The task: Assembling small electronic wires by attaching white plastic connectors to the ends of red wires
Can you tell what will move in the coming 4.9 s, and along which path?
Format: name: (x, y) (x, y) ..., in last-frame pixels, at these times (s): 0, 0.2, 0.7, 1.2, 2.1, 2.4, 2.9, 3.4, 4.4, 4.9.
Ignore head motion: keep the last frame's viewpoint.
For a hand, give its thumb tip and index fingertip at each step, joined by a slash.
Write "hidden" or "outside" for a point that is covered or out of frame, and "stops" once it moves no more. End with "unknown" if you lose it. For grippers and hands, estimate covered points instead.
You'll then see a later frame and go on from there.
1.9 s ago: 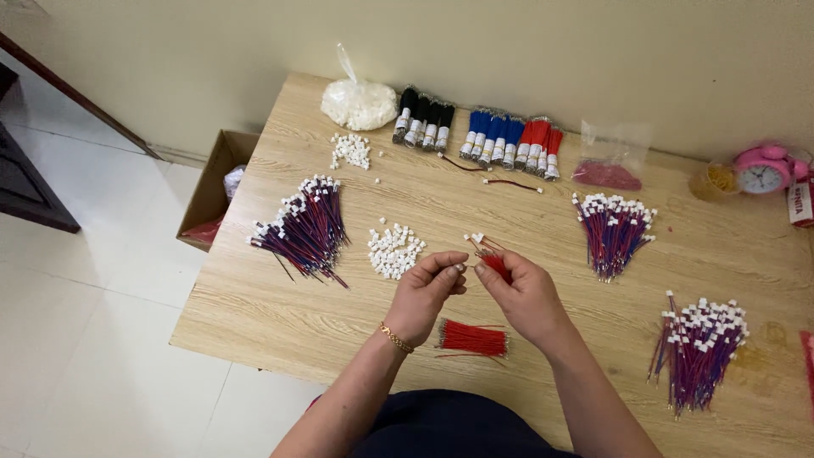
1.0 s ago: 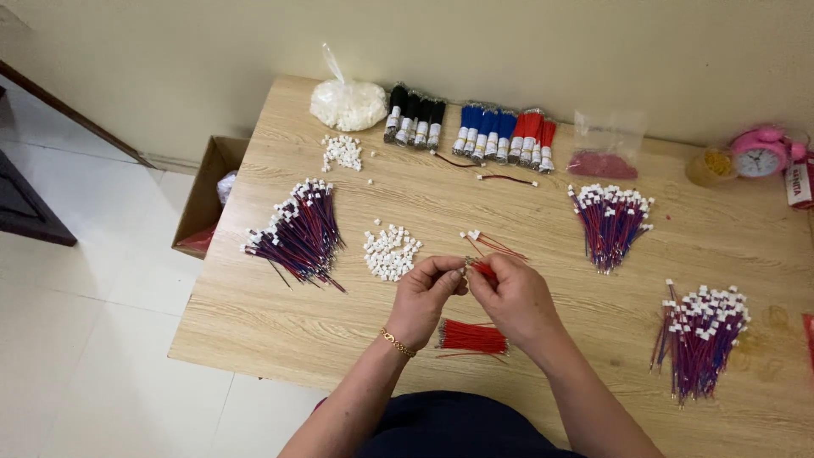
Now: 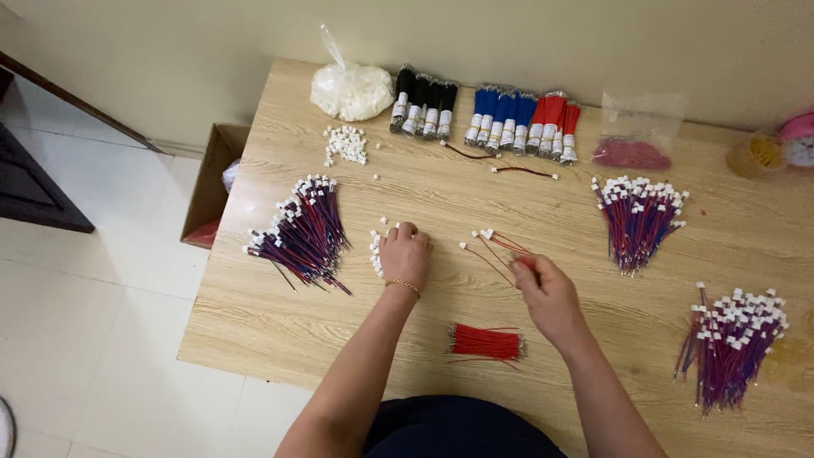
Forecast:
bunch of red wires: (524, 262) (513, 264) (506, 277) (511, 280) (505, 279) (499, 279) (578, 251) (527, 261) (508, 279) (509, 283)
left hand: (429, 244)/(424, 242) (428, 245)/(426, 239) (474, 279)/(477, 270) (471, 282)/(476, 275) (468, 277)/(476, 265) (471, 278)/(478, 270) (463, 257)/(465, 241) (419, 232)/(414, 226) (471, 279)/(477, 274) (467, 280)/(478, 268)
right hand: (515, 266)/(513, 265) (496, 274)/(495, 272) (490, 282)/(488, 284) (489, 285)/(487, 280) (487, 282)/(497, 286) (484, 277)/(491, 282) (569, 246)/(555, 249) (512, 265)/(515, 261) (481, 284)/(481, 281) (485, 290)/(491, 289)

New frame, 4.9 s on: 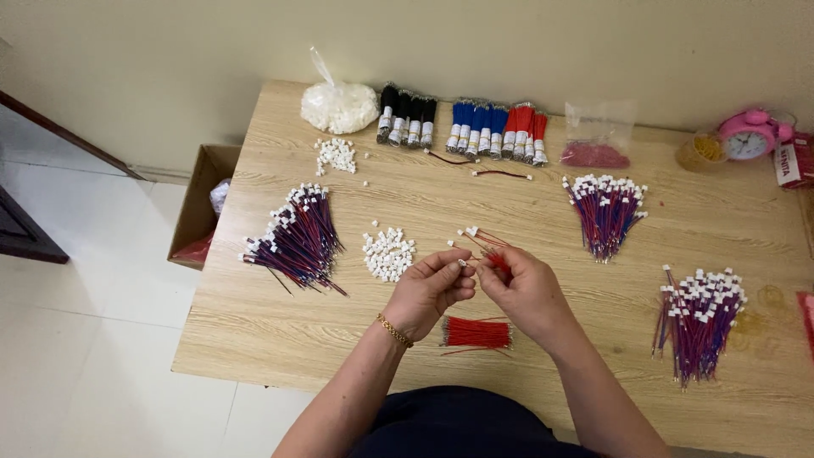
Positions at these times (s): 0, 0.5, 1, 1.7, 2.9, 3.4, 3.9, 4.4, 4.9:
left hand: (458, 265)/(468, 255) (460, 266)/(472, 255) (462, 264)/(469, 254) (464, 263)/(467, 258) (434, 239)/(438, 226) (465, 260)/(467, 257) (464, 258)/(470, 260) stops
right hand: (476, 270)/(481, 269) (482, 272)/(487, 268) (483, 273)/(487, 269) (494, 260)/(493, 263) (480, 259)/(477, 262) (473, 264)/(474, 266) (478, 261)/(478, 261) (487, 271)/(491, 266) (484, 270)/(489, 264)

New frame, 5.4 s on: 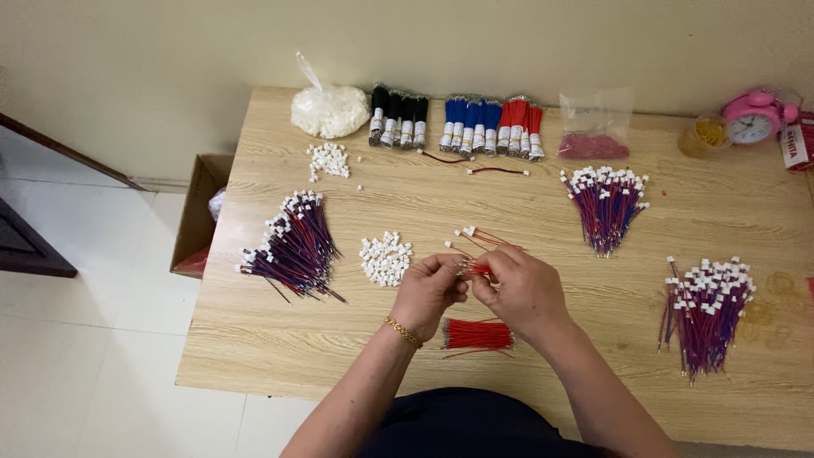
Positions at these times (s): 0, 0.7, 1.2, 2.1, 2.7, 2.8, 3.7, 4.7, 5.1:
bunch of red wires: (481, 270) (505, 248) (504, 247) (500, 264) (493, 265) (492, 264) (488, 263) (479, 264) (474, 268)
white connector with red wire: (460, 270) (452, 263) (447, 259) stops
left hand: (462, 260)/(463, 263) (463, 254)/(462, 256) (412, 249)/(405, 247) (468, 263)/(468, 257) (456, 251)/(466, 252) (456, 250)/(466, 254) (458, 252)/(463, 264) (457, 254)/(460, 264) (461, 258)/(464, 258)
right hand: (478, 275)/(479, 270) (500, 254)/(496, 253) (498, 253)/(497, 253) (483, 271)/(482, 263) (475, 269)/(482, 266) (476, 269)/(483, 268) (480, 267)/(489, 266) (472, 269)/(479, 265) (473, 274)/(477, 270)

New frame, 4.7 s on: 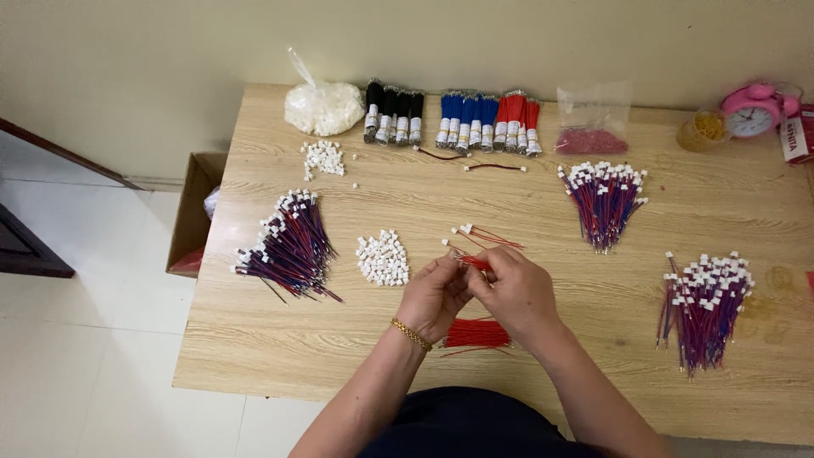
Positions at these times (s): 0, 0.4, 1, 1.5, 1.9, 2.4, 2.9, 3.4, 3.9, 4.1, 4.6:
bunch of red wires: (477, 263) (472, 267) (488, 260) (506, 242) (491, 251) (487, 260) (495, 266) (489, 267) (485, 265) stops
white connector with red wire: (455, 256) (456, 262) (442, 270) (431, 276) stops
left hand: (455, 252)/(458, 263) (459, 257)/(461, 257) (456, 258)/(454, 257) (397, 236)/(388, 232) (393, 235)/(390, 232) (456, 259)/(457, 252) stops
right hand: (469, 268)/(477, 264) (471, 273)/(475, 269) (484, 263)/(482, 262) (506, 247)/(504, 251) (492, 253)/(484, 256) (476, 263)/(474, 265) (478, 265)/(476, 267) stops

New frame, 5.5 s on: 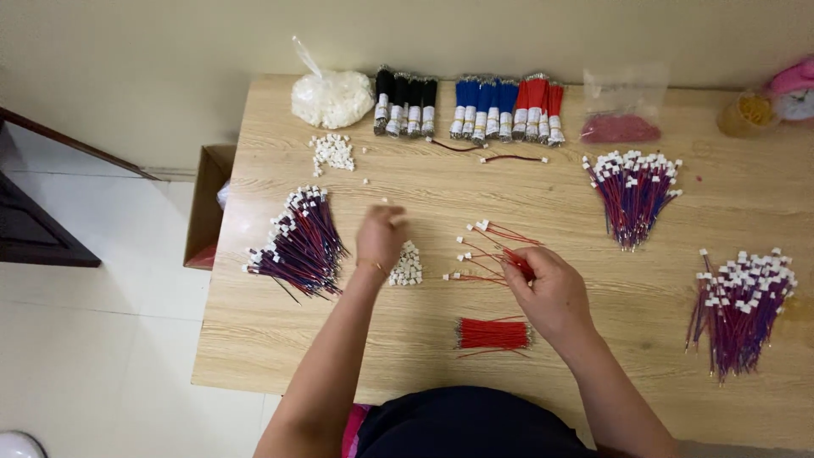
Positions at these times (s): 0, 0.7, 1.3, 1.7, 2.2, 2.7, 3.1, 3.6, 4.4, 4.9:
bunch of red wires: (519, 263) (511, 272) (511, 283) (510, 280) (503, 277) (544, 252) (524, 246) (505, 257) (482, 274) (501, 276)
white connector with red wire: hidden hidden (473, 267) (477, 266) (482, 268) (467, 262) (455, 257) stops
left hand: (410, 228)/(408, 215) (426, 260)/(420, 252) (464, 267)/(475, 256) (470, 271)/(477, 257) (479, 272)/(482, 261) (471, 268)/(469, 257) (404, 241)/(399, 230) (405, 247)/(401, 246) (468, 270)/(469, 264) (473, 282)/(473, 273)
right hand: (507, 265)/(509, 260) (497, 273)/(500, 269) (491, 282)/(498, 283) (493, 281)/(501, 283) (492, 280)/(497, 278) (533, 246)/(531, 248) (526, 251)/(524, 256) (507, 266)/(505, 267) (486, 285)/(480, 280) (485, 283)/(484, 275)

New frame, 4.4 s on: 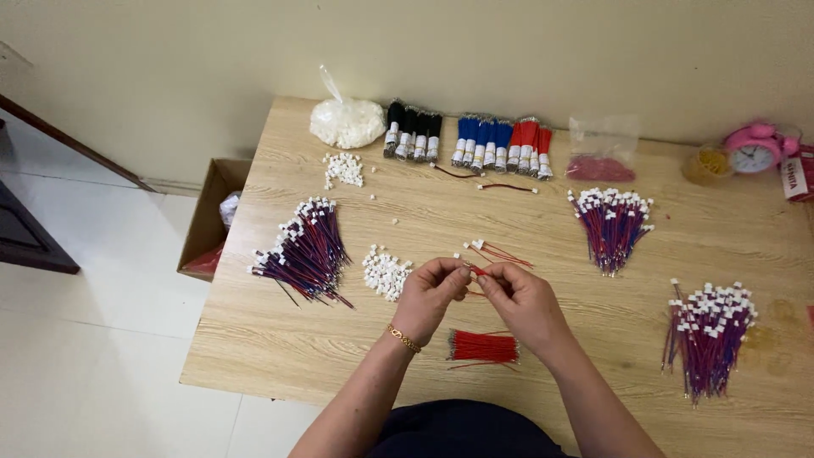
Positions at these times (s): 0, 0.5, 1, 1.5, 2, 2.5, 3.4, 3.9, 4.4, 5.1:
bunch of red wires: (480, 272) (496, 276) (500, 276) (502, 278) (497, 279) (490, 279) (507, 263) (509, 267) (506, 269) (489, 272)
white connector with red wire: hidden hidden (460, 270) (463, 274) (467, 274) (456, 276) (439, 280) (439, 280) (439, 280) hidden
left hand: (466, 271)/(466, 267) (470, 282)/(470, 275) (454, 272)/(461, 264) (456, 268)/(466, 270) (460, 266)/(467, 276) (469, 268)/(469, 283) (386, 253)/(383, 250) (387, 243)/(388, 237) (391, 245)/(385, 236) (470, 271)/(475, 269)
right hand: (483, 281)/(478, 278) (482, 282)/(481, 275) (482, 277)/(482, 280) (488, 280)/(489, 282) (485, 282)/(490, 283) (482, 283)/(486, 279) (505, 269)/(502, 272) (507, 271)/(502, 275) (504, 276)/(502, 272) (489, 278)/(484, 279)

